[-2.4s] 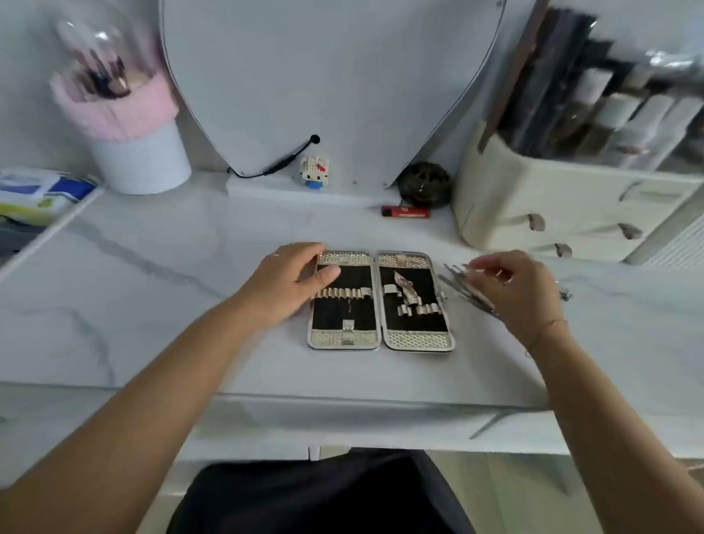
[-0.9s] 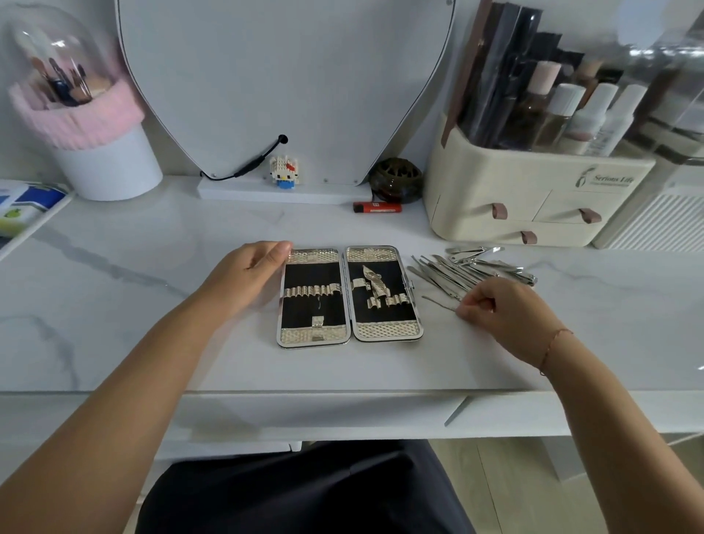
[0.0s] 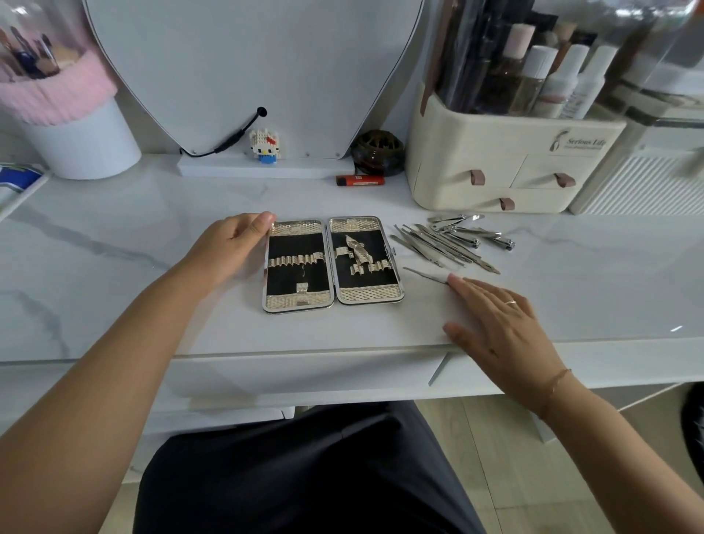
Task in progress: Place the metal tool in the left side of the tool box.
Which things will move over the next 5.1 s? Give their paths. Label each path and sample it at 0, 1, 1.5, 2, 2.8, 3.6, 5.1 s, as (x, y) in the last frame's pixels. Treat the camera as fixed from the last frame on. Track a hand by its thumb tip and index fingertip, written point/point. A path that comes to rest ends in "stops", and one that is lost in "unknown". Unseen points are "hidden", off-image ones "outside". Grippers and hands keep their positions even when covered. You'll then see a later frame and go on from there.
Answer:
thin metal manicure pick: (431, 276) (432, 330) (384, 227) (300, 202) (273, 242) (278, 246) (279, 259)
left hand: (270, 212)/(279, 223) (270, 213)/(278, 228) (357, 221)/(364, 227) (321, 218)/(319, 222) (273, 299)/(268, 216) (277, 307)/(272, 223) (264, 238)/(270, 221)
right hand: (446, 319)/(448, 274) (459, 335)/(454, 331) (391, 257)/(387, 259) (311, 188)/(306, 188) (274, 218)/(274, 215) (276, 220)/(273, 217) (419, 254)/(428, 250)

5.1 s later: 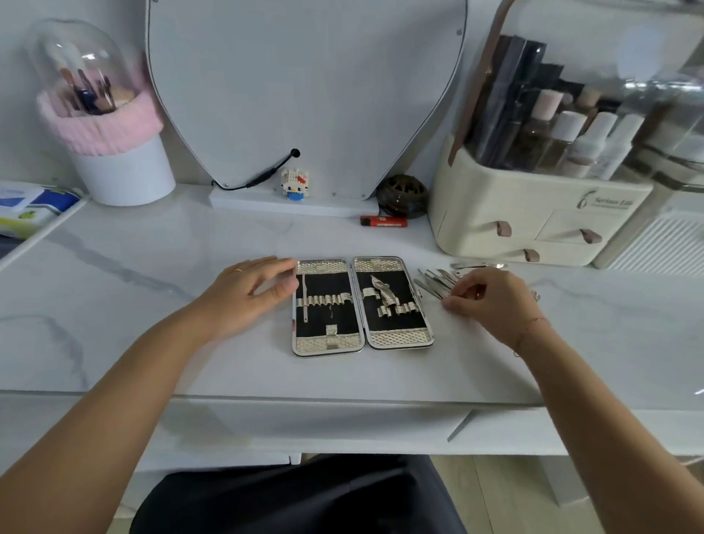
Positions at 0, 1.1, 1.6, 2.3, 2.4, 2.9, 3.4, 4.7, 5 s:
slim pointed metal manicure tool: (431, 291) (430, 289) (419, 277) (364, 263) (327, 264) (299, 280) (299, 292) stops
left hand: (292, 278)/(296, 258) (291, 278)/(296, 258) (291, 277)/(296, 259) (300, 289)/(298, 256) (305, 312)/(297, 256) (304, 328)/(297, 252) (309, 331)/(296, 253) (302, 320)/(295, 257) (303, 318)/(295, 258)
right hand: (443, 301)/(452, 297) (445, 288)/(449, 286) (412, 273)/(418, 278) (368, 237)/(364, 229) (333, 240)/(331, 234) (297, 256)/(300, 250) (310, 265)/(297, 265) (441, 291)/(441, 291) (442, 295)/(440, 292)

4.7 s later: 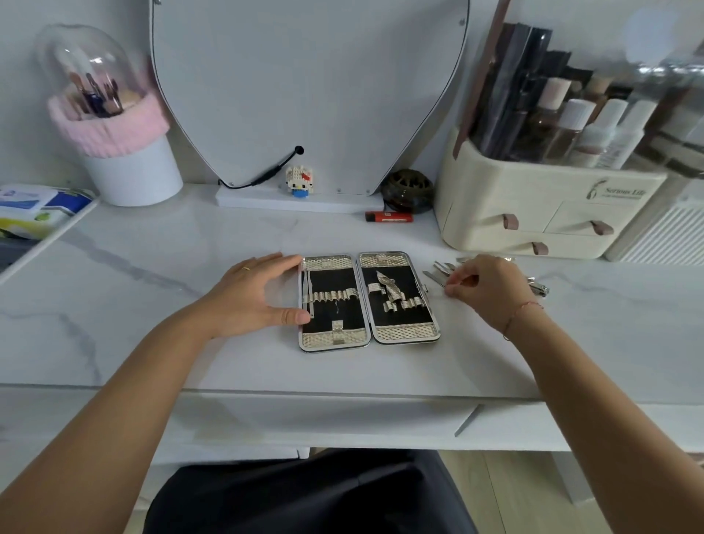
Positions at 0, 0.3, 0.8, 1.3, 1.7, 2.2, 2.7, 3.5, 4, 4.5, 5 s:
flat metal cuticle pusher: (440, 283) (441, 287) (441, 262) (323, 260) (317, 271) (316, 292) stops
slender metal scoop-tipped tool: hidden hidden hidden hidden hidden hidden hidden (437, 291) (440, 296) (415, 282) (322, 267)
right hand: (446, 285)/(447, 286) (448, 289)/(446, 287) (447, 268)/(448, 274) (322, 254)/(320, 233) (316, 257)/(316, 244) (321, 254)/(312, 261) (332, 251)/(319, 253) (441, 289)/(444, 290) (445, 293)/(449, 304) (409, 274)/(403, 240) (318, 259)/(313, 238)

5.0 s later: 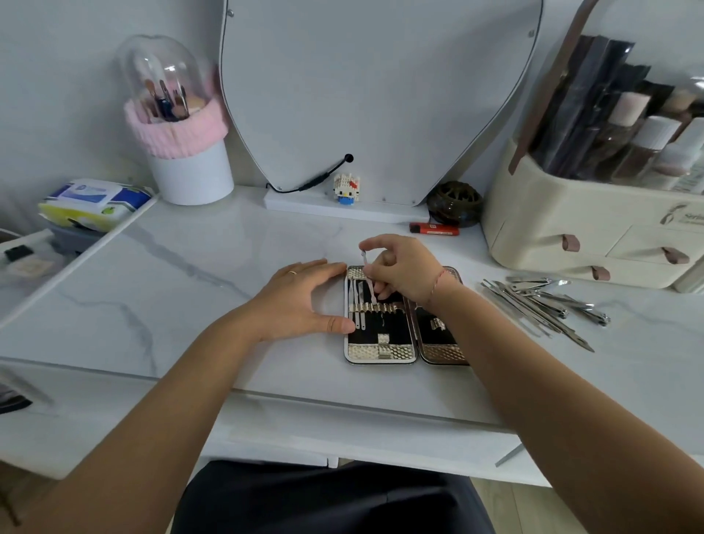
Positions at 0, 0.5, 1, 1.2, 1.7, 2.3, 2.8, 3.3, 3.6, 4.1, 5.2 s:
slender metal scoop-tipped tool: (368, 277) (369, 278) (368, 305) stops
flat metal blade tool: hidden hidden hidden hidden hidden (504, 293) (504, 288) (514, 274) (534, 266) (522, 276) (466, 274)
flat steel manicure stick: hidden hidden hidden hidden hidden hidden hidden (502, 278) (515, 292) (504, 297) (511, 324)
left hand: (355, 327)/(347, 260) (356, 326)/(348, 262) (355, 325)/(352, 263) (357, 328)/(351, 264) (355, 324)/(351, 265) (356, 324)/(350, 265) (354, 324)/(350, 265) (354, 324)/(350, 266) (355, 324)/(351, 265) (443, 279)/(433, 249) (405, 287)/(389, 247)
right hand: (365, 268)/(360, 248) (366, 269)/(368, 249) (379, 267)/(368, 270) (379, 271)/(365, 270) (507, 306)/(509, 303) (500, 298)/(510, 300) (503, 291)/(507, 285) (514, 264)/(513, 263) (529, 260)/(531, 265) (519, 269)/(519, 275) (466, 263)/(468, 243)

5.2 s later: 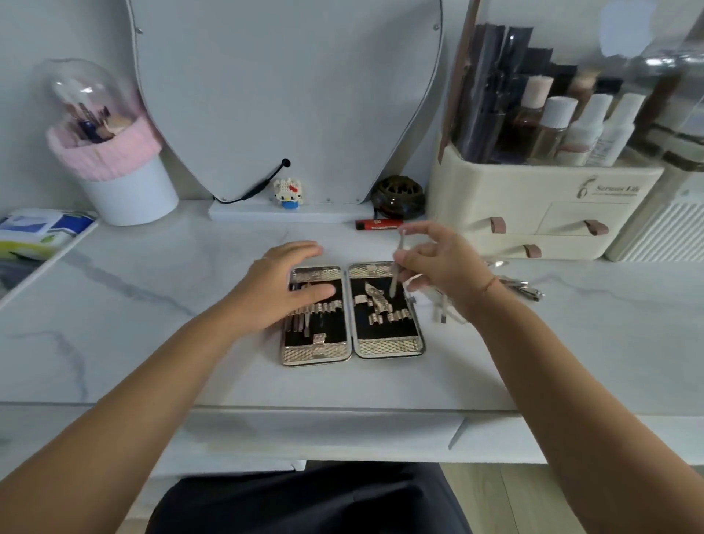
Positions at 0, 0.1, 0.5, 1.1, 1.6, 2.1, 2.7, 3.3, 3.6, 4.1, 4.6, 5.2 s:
flat metal blade tool: (397, 265) (363, 266) (319, 276) (319, 300) (321, 298) (324, 299) (323, 298) (322, 298) (321, 303) stops
metal nail file: hidden hidden hidden hidden hidden hidden hidden hidden hidden hidden (445, 278) (390, 279)
left hand: (334, 284)/(325, 246) (306, 302)/(293, 256) (295, 325)/(293, 265) stops
right hand: (395, 255)/(397, 236) (360, 256)/(363, 235) (318, 262)/(321, 249) (321, 266)/(312, 264) (319, 271)/(321, 272) (308, 272)/(336, 267) (313, 262)/(339, 258) (317, 265)/(327, 266) (312, 270)/(322, 270) (390, 263)/(392, 263) (436, 282)/(452, 299) (375, 256)/(373, 251)

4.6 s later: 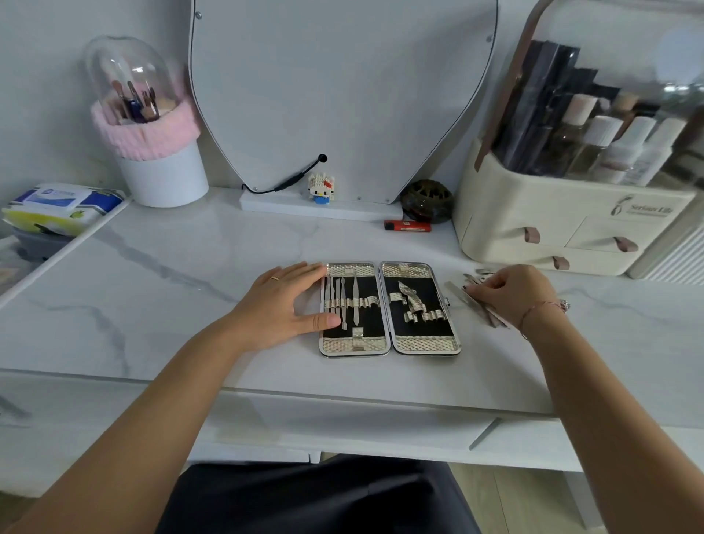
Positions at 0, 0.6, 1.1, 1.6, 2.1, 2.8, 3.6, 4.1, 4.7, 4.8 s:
metal nail file: (475, 282) (426, 279) (345, 272) (360, 274) (360, 267) (352, 278) (353, 275) (348, 270) (336, 258) (340, 256)
left hand: (338, 319)/(327, 261) (339, 317)/(327, 260) (338, 316)/(328, 259) (340, 316)/(329, 258) (339, 318)/(328, 259) (338, 316)/(329, 259) (337, 319)/(327, 260) (338, 304)/(329, 262) (334, 249)/(339, 250) (337, 245)/(339, 246)
right hand: (466, 286)/(480, 303) (413, 255)/(411, 251) (348, 256)/(349, 246) (353, 249)/(354, 248) (359, 238)/(358, 241) (353, 252)/(352, 255) (342, 256)/(351, 262) (339, 236)/(343, 247) (355, 234)/(338, 250) (349, 256)/(338, 262)

